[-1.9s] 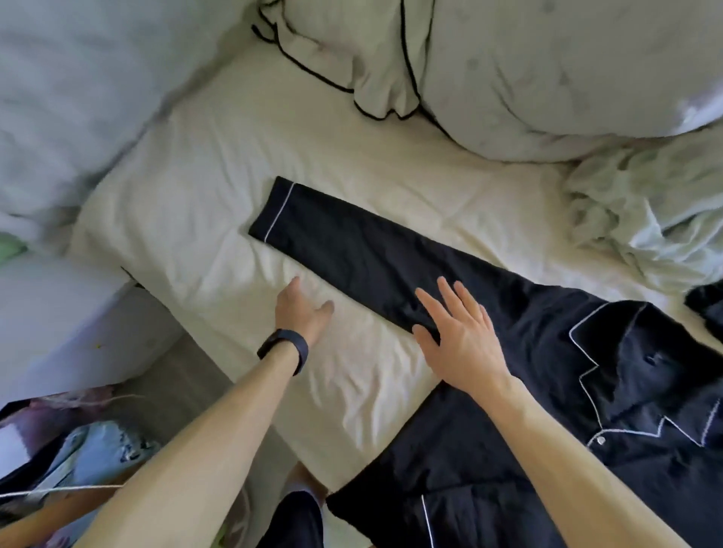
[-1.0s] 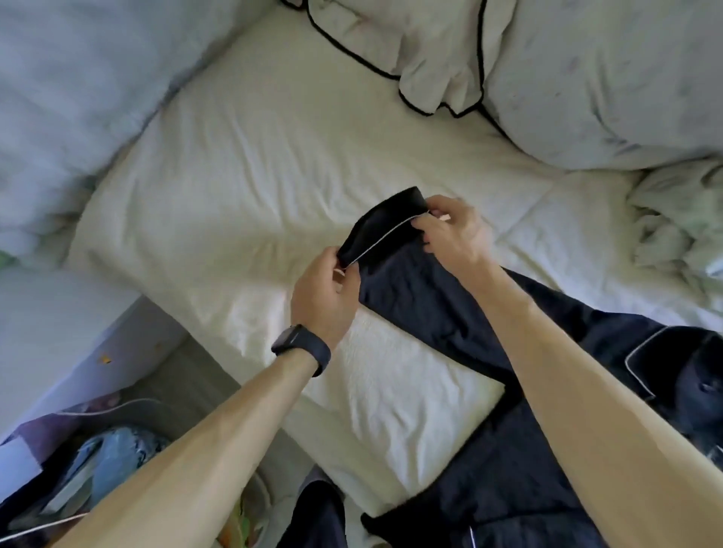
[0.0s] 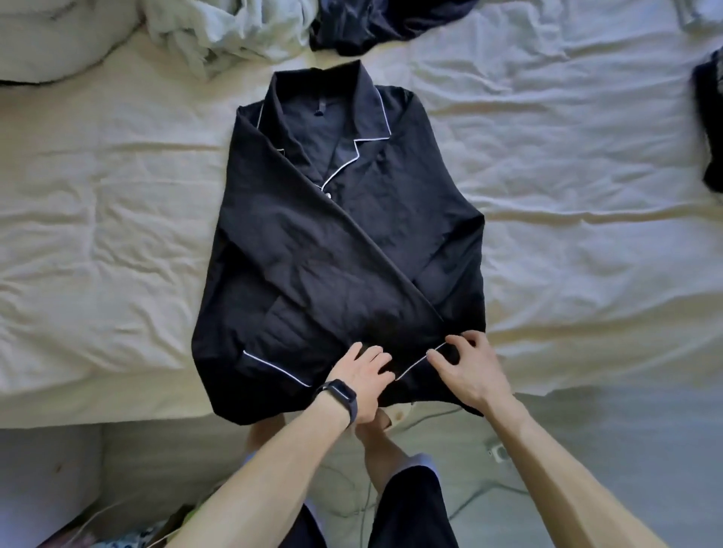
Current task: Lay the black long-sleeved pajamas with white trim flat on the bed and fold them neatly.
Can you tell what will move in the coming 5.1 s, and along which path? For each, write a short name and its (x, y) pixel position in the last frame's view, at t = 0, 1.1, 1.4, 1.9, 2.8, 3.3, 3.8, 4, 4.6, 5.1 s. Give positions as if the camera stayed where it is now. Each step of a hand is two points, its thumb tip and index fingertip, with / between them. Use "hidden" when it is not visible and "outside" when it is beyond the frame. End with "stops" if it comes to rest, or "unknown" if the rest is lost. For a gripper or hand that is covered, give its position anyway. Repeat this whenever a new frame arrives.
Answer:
black long-sleeved pajama top with white trim: (339, 254) (284, 235) (274, 231) (287, 232) (320, 232) (326, 244) (330, 265) (334, 267) (326, 350) (306, 395)
left hand: (374, 396)/(392, 368) (179, 248)/(190, 236) (185, 246)/(192, 238) (190, 228)/(192, 238) (213, 144)/(209, 153) (287, 333)/(292, 293) (246, 391)/(202, 381) (236, 394)/(218, 393) (202, 487)/(207, 483) (116, 525)/(116, 530)
right hand: (434, 351)/(447, 342) (239, 129)/(238, 130) (209, 128)/(211, 127) (254, 206)/(272, 189) (367, 267)/(375, 271) (327, 330)/(338, 287) (444, 378)/(490, 362) (453, 383)/(461, 380) (499, 459)/(497, 454) (540, 487)/(547, 474)

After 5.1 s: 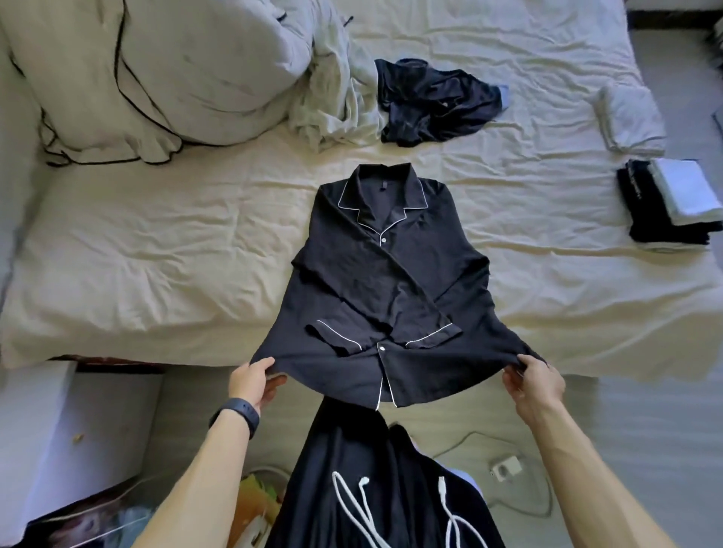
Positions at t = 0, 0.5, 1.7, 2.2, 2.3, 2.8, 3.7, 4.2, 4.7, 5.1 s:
black long-sleeved pajama top with white trim: (390, 294) (379, 219) (385, 204) (381, 205) (381, 205) (381, 205) (381, 205) (381, 205) (391, 205) (377, 204)
left hand: (272, 363)/(273, 364) (284, 197)/(289, 196) (341, 159)/(343, 159) (375, 192)/(371, 169) (376, 210)/(372, 189) (361, 180)/(357, 165) (356, 242)/(345, 227) (469, 247)/(475, 254) (467, 230)/(469, 222) (437, 222)/(437, 220)
right hand: (515, 361)/(519, 355) (479, 197)/(480, 197) (420, 162)/(418, 162) (394, 192)/(398, 175) (397, 200)/(400, 183) (400, 182)/(408, 169) (456, 234)/(466, 221) (476, 204)/(483, 198) (454, 188)/(454, 188) (450, 192)/(449, 185)

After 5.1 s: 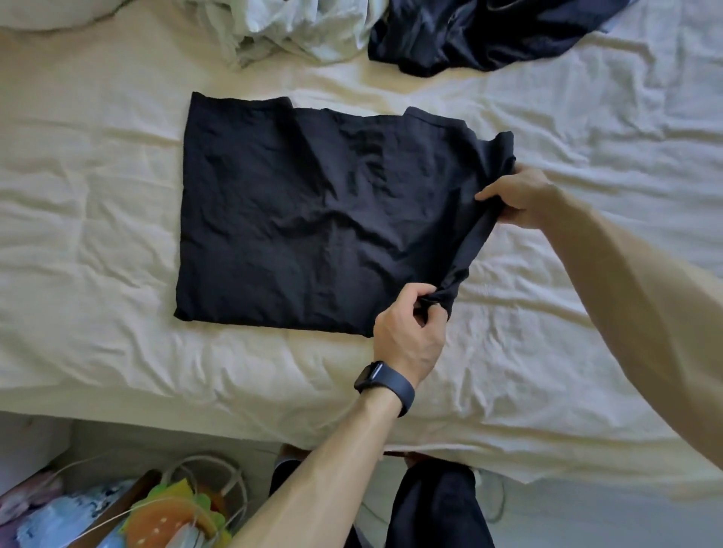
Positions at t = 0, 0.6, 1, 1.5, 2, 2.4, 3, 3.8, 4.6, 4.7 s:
black long-sleeved pajama top with white trim: (337, 217) (245, 217) (232, 221) (250, 212) (250, 212) (250, 212) (254, 218) (254, 337) (225, 449) (230, 423)
left hand: (436, 303)/(439, 293) (192, 289)/(196, 277) (180, 314)/(188, 307) (259, 248)/(256, 202) (269, 197)/(272, 151) (238, 199)/(233, 160) (211, 281)/(184, 273) (180, 415)/(163, 406) (145, 511)/(152, 475) (153, 444)/(151, 431)
right hand: (478, 198)/(481, 178) (246, 141)/(248, 111) (176, 169)/(194, 131) (277, 260)/(289, 221) (294, 179)/(317, 143) (307, 156)/(321, 128) (305, 297)/(317, 306) (320, 416)/(319, 417) (306, 522)/(303, 498) (306, 454)/(308, 444)

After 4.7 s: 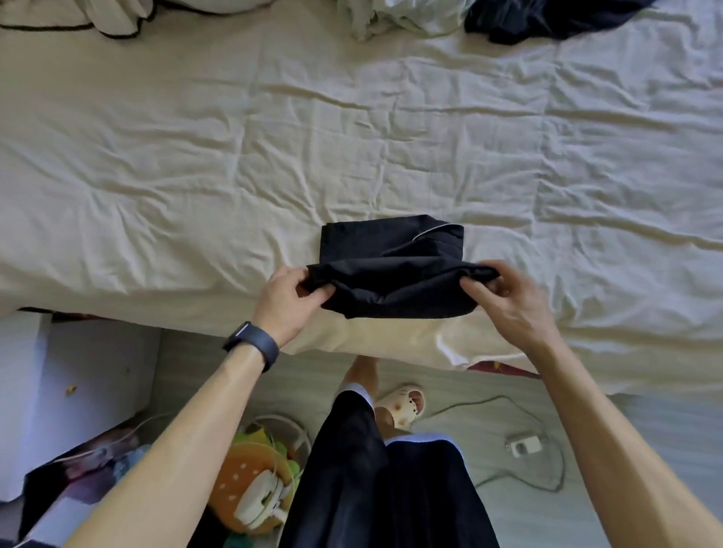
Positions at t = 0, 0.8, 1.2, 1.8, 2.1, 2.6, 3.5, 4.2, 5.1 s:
black long-sleeved pajama top with white trim: (395, 273) (386, 261) (388, 259) (388, 259) (390, 261) (393, 255) (394, 254) (395, 254) outside
left hand: (330, 294)/(324, 288) (324, 218)/(321, 245) (404, 257)/(402, 224) (347, 220)/(336, 192) (340, 257)/(319, 251) (333, 220)/(341, 212) (356, 230)/(327, 232) (345, 235)/(339, 226) outside
right hand: (465, 286)/(467, 277) (443, 207)/(447, 227) (416, 241)/(424, 215) (430, 245)/(454, 228) (444, 240)/(451, 253) (436, 226)/(437, 209) (441, 238)/(454, 248) (448, 257)/(454, 233) outside

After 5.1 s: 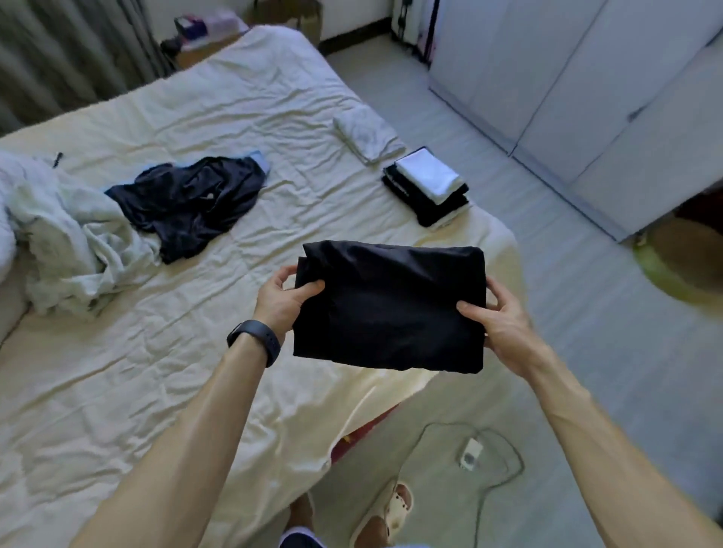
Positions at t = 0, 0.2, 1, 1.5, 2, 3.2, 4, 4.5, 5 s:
black long-sleeved pajama top with white trim: (391, 306) (523, 255) outside outside outside (376, 82) (371, 124) (372, 132) (374, 130)
left hand: (319, 283)/(306, 270) (442, 213)/(429, 193) outside outside outside (382, 96)/(377, 105) (374, 133)/(365, 139) (361, 154)/(358, 157) (380, 117)/(361, 123)
right hand: (451, 306)/(460, 273) (609, 266)/(628, 230) outside outside outside (363, 52)/(350, 51) (344, 106)/(328, 107) (340, 105)/(327, 108) (349, 99)/(336, 103)

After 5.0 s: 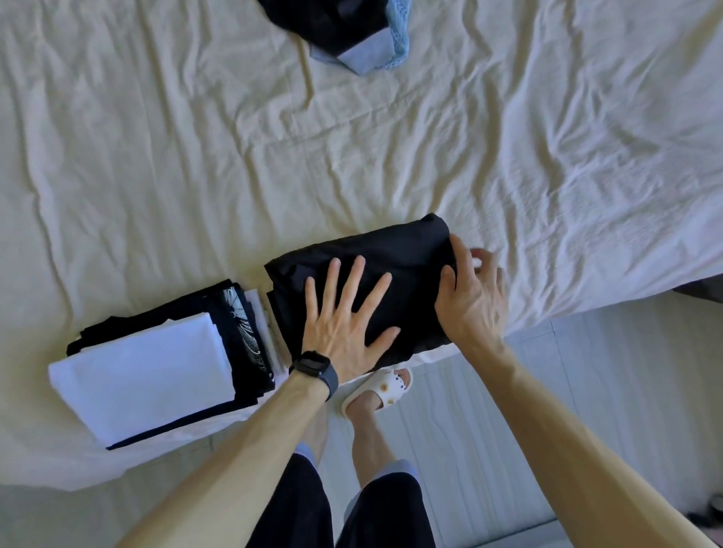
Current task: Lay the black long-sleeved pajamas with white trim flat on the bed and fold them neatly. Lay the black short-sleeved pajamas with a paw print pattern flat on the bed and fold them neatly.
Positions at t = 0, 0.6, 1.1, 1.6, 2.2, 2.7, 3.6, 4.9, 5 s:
left hand: (389, 327)/(380, 274) (356, 298)/(331, 256) (345, 259)/(330, 245) (354, 277)/(337, 240) (353, 343)/(343, 273) (186, 376)/(186, 290) unknown
right hand: (452, 266)/(454, 234) (399, 259)/(402, 228) (401, 278)/(421, 238) (397, 280)/(416, 239) (425, 283)/(440, 246) outside/(520, 499) unknown

